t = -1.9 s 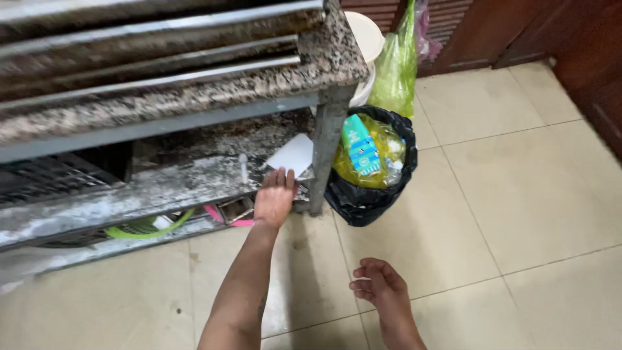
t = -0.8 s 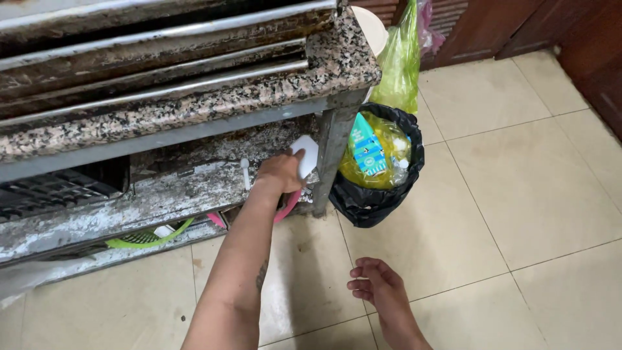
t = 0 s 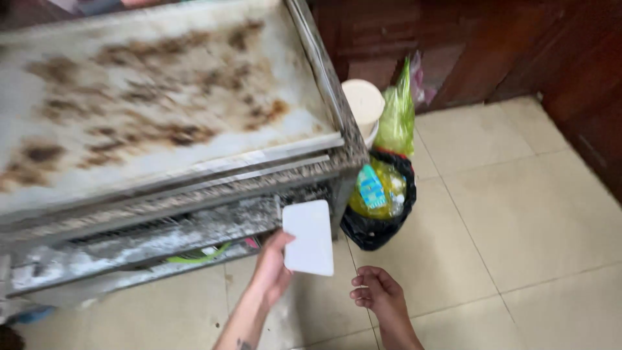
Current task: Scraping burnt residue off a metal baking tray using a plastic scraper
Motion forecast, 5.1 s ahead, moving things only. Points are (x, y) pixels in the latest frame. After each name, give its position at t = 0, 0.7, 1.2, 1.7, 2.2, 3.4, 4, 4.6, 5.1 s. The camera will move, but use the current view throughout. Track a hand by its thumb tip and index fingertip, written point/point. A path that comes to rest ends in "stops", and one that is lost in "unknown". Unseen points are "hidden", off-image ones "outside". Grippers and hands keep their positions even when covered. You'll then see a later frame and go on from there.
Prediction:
white plastic scraper: (308, 237) (51, 190) outside (148, 101) outside (205, 36) (190, 24) (221, 14) (292, 40)
metal baking tray with heavy burnt spots: (155, 102) (155, 102) (155, 102) (155, 102) (155, 102) (168, 95) (166, 100) (162, 91) (160, 91)
left hand: (295, 239)/(300, 233) (45, 183)/(33, 178) outside (156, 119)/(140, 100) outside (199, 61)/(210, 42) (190, 34)/(186, 29) (218, 19)/(229, 17) (275, 41)/(294, 45)
right hand: (367, 273)/(358, 273) (338, 109)/(345, 107) (328, 63)/(332, 65) (329, 68)/(333, 68) (332, 71)/(334, 69) (329, 71)/(335, 71) (331, 79)/(335, 73) (320, 56)/(324, 42) (326, 51)/(322, 42)

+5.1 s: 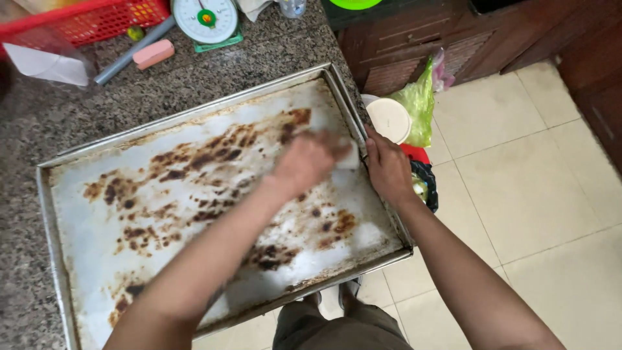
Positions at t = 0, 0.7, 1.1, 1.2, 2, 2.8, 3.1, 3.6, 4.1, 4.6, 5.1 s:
white plastic scraper: (344, 155) (340, 208) (263, 182) (338, 214) (373, 202) (351, 219) (335, 192) (270, 191) (348, 165) (318, 187) (341, 217)
metal baking tray with heavy burnt spots: (219, 209) (223, 203) (221, 205) (216, 204) (215, 204) (210, 204) (208, 205) (209, 202) stops
left hand: (326, 155)/(343, 151) (327, 213)/(341, 203) (265, 206)/(259, 206) (333, 228)/(331, 217) (360, 214)/(357, 213) (347, 222)/(340, 234) (336, 210)/(339, 208) (271, 203)/(271, 198) (342, 168)/(350, 172) (305, 197)/(316, 193) (332, 225)/(338, 216)
right hand: (370, 140)/(363, 124) (383, 166)/(375, 154) (388, 166)/(378, 155) (388, 167)/(381, 157) (394, 211)/(384, 189) (394, 196)/(382, 187) (383, 192)/(378, 197) (380, 195)/(374, 190) (378, 191)/(374, 190) (379, 187)/(375, 183) (378, 179)/(377, 174)

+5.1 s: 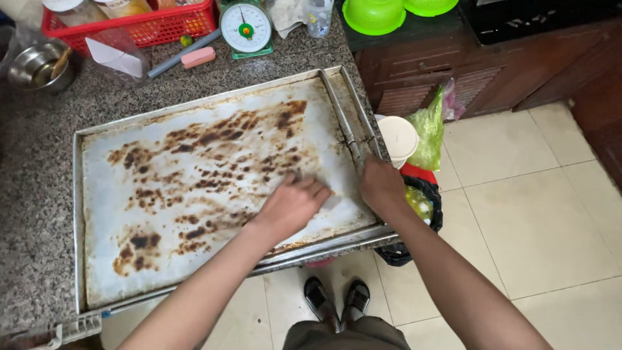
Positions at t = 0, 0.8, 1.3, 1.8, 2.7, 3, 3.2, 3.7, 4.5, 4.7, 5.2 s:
white plastic scraper: (326, 197) (291, 196) (335, 218) (375, 189) (473, 170) (504, 172) (497, 187) (477, 166) (390, 178) (324, 191) (192, 254)
metal baking tray with heavy burnt spots: (216, 185) (220, 174) (218, 175) (205, 172) (205, 172) (205, 172) (205, 172) (205, 172) (205, 172) (205, 172) (215, 168)
left hand: (316, 203)/(323, 196) (293, 193)/(296, 179) (340, 223)/(353, 205) (376, 179)/(378, 171) (479, 166)/(468, 145) (501, 193)/(494, 178) (503, 176)/(492, 160) (488, 157)/(469, 139) (388, 167)/(376, 151) (317, 183)/(303, 168) (179, 251)/(168, 238)
right hand: (366, 172)/(367, 170) (357, 234)/(340, 242) (359, 234)/(342, 241) (414, 258)/(411, 220) (509, 199)/(495, 176) (524, 204)/(500, 177) (534, 201)/(518, 180) (524, 196)/(502, 190) (449, 174)/(448, 165) (393, 171)/(382, 156) (339, 146)/(356, 148)

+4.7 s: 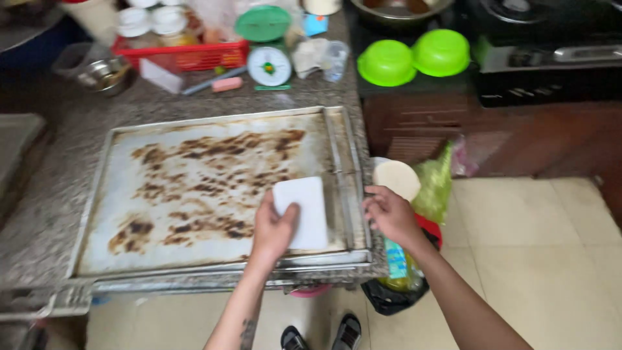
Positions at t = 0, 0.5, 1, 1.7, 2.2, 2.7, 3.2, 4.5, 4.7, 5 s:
white plastic scraper: (300, 213) (171, 247) (8, 265) outside hidden hidden hidden hidden hidden hidden
metal baking tray with heavy burnt spots: (209, 190) (213, 178) (141, 125) outside hidden hidden hidden hidden hidden hidden
left hand: (294, 204)/(286, 189) (160, 241)/(155, 228) outside outside unknown
right hand: (372, 208)/(365, 192) (314, 172)/(336, 178) (258, 166)/(259, 186) outside unknown

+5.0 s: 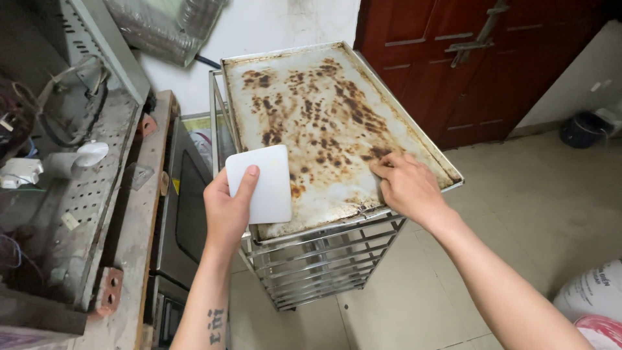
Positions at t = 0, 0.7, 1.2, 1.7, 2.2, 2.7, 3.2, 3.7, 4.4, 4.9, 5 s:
white plastic scraper: (259, 185) (274, 189) (302, 196) (397, 245) outside hidden hidden hidden hidden hidden hidden
metal baking tray with heavy burnt spots: (321, 126) (337, 124) (335, 117) (335, 117) hidden hidden hidden hidden hidden hidden hidden
left hand: (257, 168)/(256, 177) (272, 171)/(272, 179) (300, 179)/(297, 186) (412, 233)/(404, 236) outside unknown
right hand: (386, 181)/(370, 174) (397, 152)/(387, 150) (434, 168)/(426, 165) (491, 320)/(481, 315) outside unknown

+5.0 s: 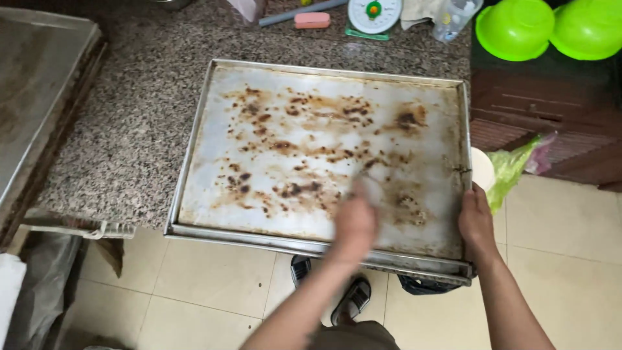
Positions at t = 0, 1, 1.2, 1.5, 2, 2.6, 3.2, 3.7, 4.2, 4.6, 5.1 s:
white plastic scraper: (366, 192) (379, 168) (222, 116) (304, 111) (214, 71) (316, 92) (443, 90) (434, 170) (455, 188) (461, 168) (461, 145)
left hand: (368, 207)/(358, 188) (373, 184)/(374, 164) (224, 135)/(221, 141) (303, 104)/(304, 118) (214, 87)/(209, 64) (311, 99)/(307, 105) (436, 92)/(446, 91) (440, 102)/(451, 98) (440, 193)/(449, 194) (442, 167)/(434, 170) (445, 143)/(436, 148)
right hand: (471, 188)/(470, 181) (473, 191)/(471, 183) (475, 192)/(471, 186) (476, 191)/(473, 185) (475, 191)/(475, 183) (474, 196)/(473, 187) (472, 192)/(471, 185) (479, 190)/(464, 196) (491, 191)/(473, 188) (502, 191)/(479, 191) (487, 211)/(481, 196)

